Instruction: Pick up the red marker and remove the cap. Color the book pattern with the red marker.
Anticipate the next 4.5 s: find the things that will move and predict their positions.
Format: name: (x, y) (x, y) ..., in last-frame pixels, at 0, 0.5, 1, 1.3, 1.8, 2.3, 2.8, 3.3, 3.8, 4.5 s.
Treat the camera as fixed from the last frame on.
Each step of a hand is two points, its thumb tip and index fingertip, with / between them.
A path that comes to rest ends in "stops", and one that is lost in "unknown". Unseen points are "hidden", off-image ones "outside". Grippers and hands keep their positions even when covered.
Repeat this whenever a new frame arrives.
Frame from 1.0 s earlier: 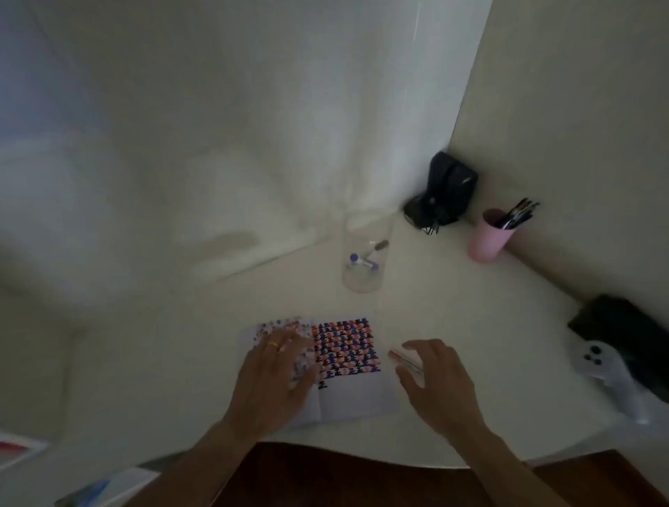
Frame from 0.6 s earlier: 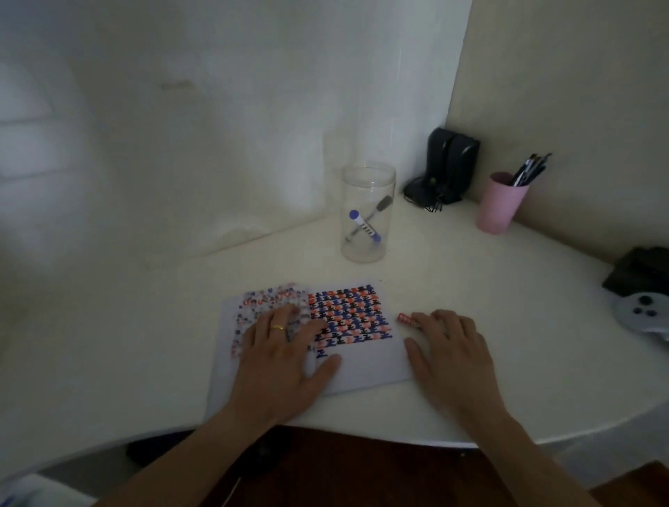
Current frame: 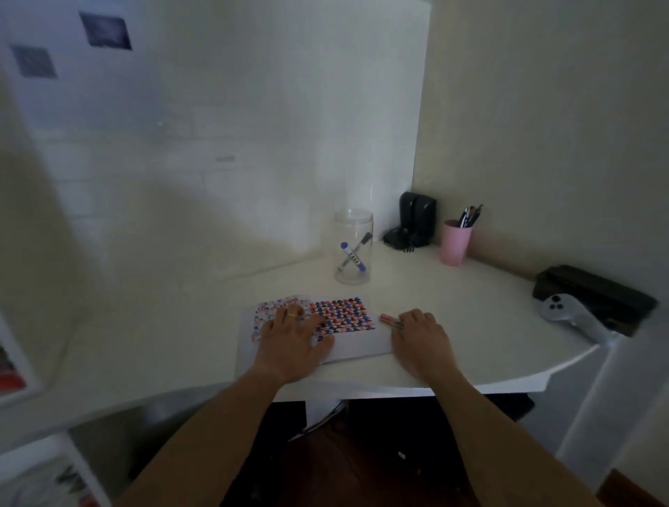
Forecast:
red marker with white barrel: (395, 323) (381, 294) (334, 290) (340, 282) (341, 279) (343, 278) (361, 275) (349, 293) (354, 309) (356, 309)
red marker cap: hidden hidden (350, 307) (335, 306) (320, 289) (322, 288) (313, 284) (313, 312) stops
left hand: (330, 335)/(322, 321) (330, 335)/(320, 318) (321, 306)/(316, 309) (317, 274)/(317, 280) (326, 288)/(320, 298) (322, 286)/(316, 299) (316, 285)/(312, 288) (320, 312)/(324, 311) stops
right hand: (399, 328)/(403, 325) (380, 299)/(378, 291) (332, 287)/(329, 293) (338, 281)/(333, 281) (329, 279)/(329, 290) (329, 278)/(327, 291) (352, 271)/(348, 282) (333, 308)/(334, 306) (335, 321)/(335, 318) (338, 321)/(337, 320)

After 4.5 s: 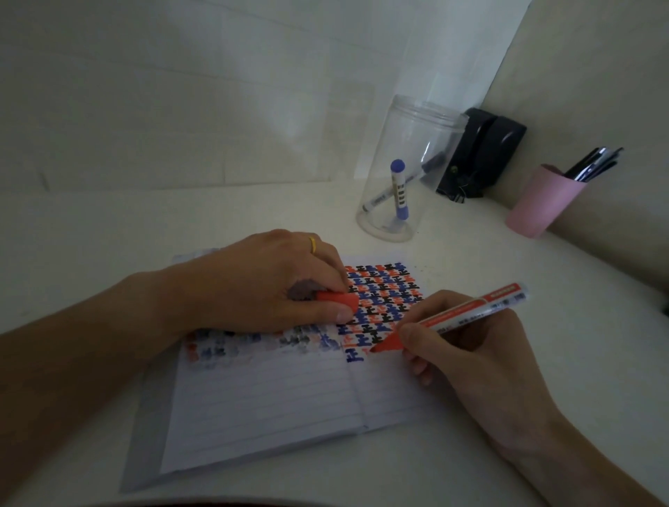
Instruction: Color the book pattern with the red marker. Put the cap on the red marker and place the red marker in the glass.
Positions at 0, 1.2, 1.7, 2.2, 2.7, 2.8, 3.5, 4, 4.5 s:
red marker with white barrel: (452, 318) (463, 306) (447, 238) (431, 235) (417, 225) (411, 228) (403, 248) (424, 237) (404, 207)
red marker cap: (338, 301) (339, 303) (339, 293) (323, 207) (334, 217) (336, 222) (344, 241) (431, 174) hidden
left hand: (360, 310)/(361, 300) (359, 312)/(360, 301) (359, 297)/(352, 292) (316, 213)/(336, 183) (324, 228)/(338, 201) (326, 232)/(336, 205) (341, 241)/(343, 231) (374, 202)/(379, 165) (342, 221)/(352, 195)
right hand: (396, 333)/(399, 334) (415, 316)/(414, 321) (407, 239)/(408, 230) (422, 227)/(413, 226) (417, 226)/(398, 215) (413, 230)/(393, 218) (407, 261)/(395, 245) (433, 231)/(408, 211) (413, 234)/(410, 224)

